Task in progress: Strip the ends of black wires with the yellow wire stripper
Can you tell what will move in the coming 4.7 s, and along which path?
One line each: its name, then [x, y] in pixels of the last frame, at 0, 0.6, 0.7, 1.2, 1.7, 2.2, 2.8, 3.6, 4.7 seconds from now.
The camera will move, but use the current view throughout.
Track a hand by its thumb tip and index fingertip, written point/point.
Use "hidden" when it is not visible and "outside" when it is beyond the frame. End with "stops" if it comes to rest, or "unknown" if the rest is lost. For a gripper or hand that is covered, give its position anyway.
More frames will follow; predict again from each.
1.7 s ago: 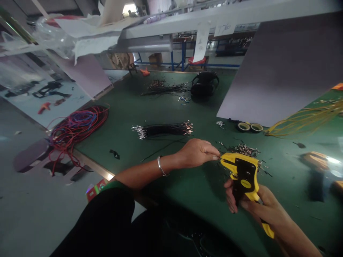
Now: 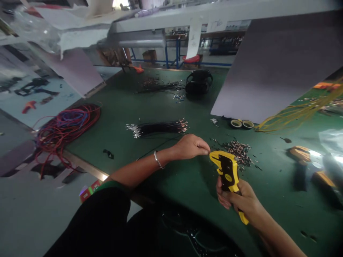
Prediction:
yellow wire stripper: [228, 175] [226, 174] [226, 174] [224, 175] [223, 172] [221, 171] [219, 173] [230, 174] [233, 173]
right hand: [218, 191]/[220, 188] [216, 191]/[218, 187] [216, 191]/[218, 186] [216, 191]/[218, 186] [219, 193]/[217, 184] [217, 193]/[217, 184] [219, 196]/[217, 184] [227, 201]/[225, 192] [230, 200]/[227, 191]

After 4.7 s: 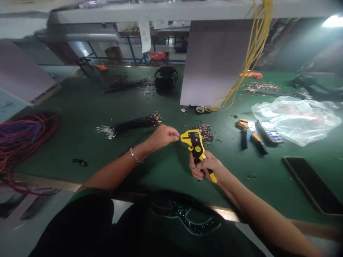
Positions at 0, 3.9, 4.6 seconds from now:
short black wire piece: [181, 138] hidden [157, 147]

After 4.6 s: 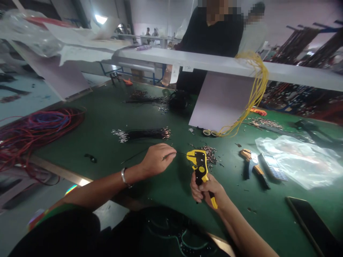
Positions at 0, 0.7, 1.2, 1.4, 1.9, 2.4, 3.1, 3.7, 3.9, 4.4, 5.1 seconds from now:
yellow wire stripper: [201, 168] [202, 167] [201, 168] [201, 167] [199, 167] [205, 163] [205, 163] [204, 163] [204, 162] [207, 162] [211, 161]
left hand: [175, 154]/[178, 154] [177, 152]/[186, 140] [181, 155]/[180, 156] [180, 156]/[178, 158] [176, 159]/[175, 162] [183, 171]/[189, 161] [185, 173]/[188, 167] unknown
right hand: [200, 189]/[196, 182] [200, 189]/[196, 182] [200, 189]/[196, 184] [200, 188]/[195, 183] [198, 188]/[194, 181] [202, 181]/[195, 168] [201, 178]/[196, 169] [200, 179]/[195, 170] [200, 178]/[195, 170] [203, 179]/[197, 169] [206, 179]/[200, 168]

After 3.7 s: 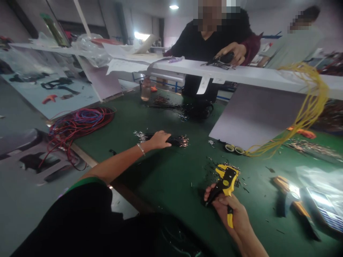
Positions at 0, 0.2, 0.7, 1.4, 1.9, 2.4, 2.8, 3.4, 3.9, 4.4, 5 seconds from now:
yellow wire stripper: [226, 182] [226, 181] [230, 182] [235, 182] [233, 182] [233, 183] [232, 181] [231, 183] [236, 181] stops
right hand: [219, 199]/[214, 187] [220, 199]/[214, 187] [224, 201]/[217, 187] [227, 202]/[221, 187] [226, 202]/[220, 188] [225, 201]/[219, 188] [224, 199]/[219, 187] [224, 198]/[219, 188] [227, 198]/[223, 186] stops

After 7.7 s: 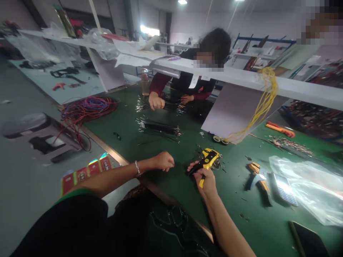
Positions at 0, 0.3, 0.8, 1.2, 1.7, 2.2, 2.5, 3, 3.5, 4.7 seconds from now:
yellow wire stripper: [207, 161] [206, 160] [205, 159] [205, 158] [210, 157] [213, 157] [214, 158] [211, 157] stops
left hand: [173, 166]/[173, 169] [171, 168]/[173, 171] [171, 169]/[173, 174] [171, 165]/[171, 169] [174, 164]/[174, 167] [175, 164]/[175, 167] [173, 165]/[174, 168] [172, 160]/[177, 156] [166, 146]/[172, 141] [197, 149]/[200, 154]
right hand: [199, 171]/[198, 163] [198, 170]/[197, 162] [198, 171]/[195, 163] [199, 171]/[196, 162] [202, 169]/[200, 160] [205, 168]/[202, 159] [205, 169]/[203, 160] [204, 168]/[202, 161] [206, 168]/[203, 159] [209, 166]/[205, 158]

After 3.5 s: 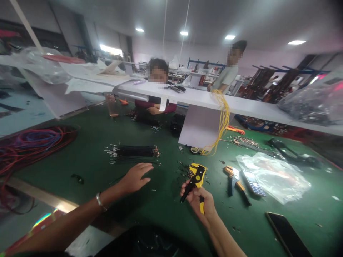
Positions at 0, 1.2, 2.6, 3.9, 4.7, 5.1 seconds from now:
yellow wire stripper: [197, 177] [198, 176] [204, 182] [196, 180] [197, 181] [197, 182]
short black wire piece: [154, 190] hidden [182, 170] [181, 166] [179, 168] [179, 170]
left hand: [148, 177]/[154, 168] [182, 178]/[186, 181] [182, 170]/[179, 172] [179, 166]/[178, 166] [180, 167]/[177, 168] [179, 168]/[177, 170]
right hand: [194, 193]/[189, 183] [197, 189]/[191, 181] [198, 204]/[193, 187] [192, 202]/[186, 186] stops

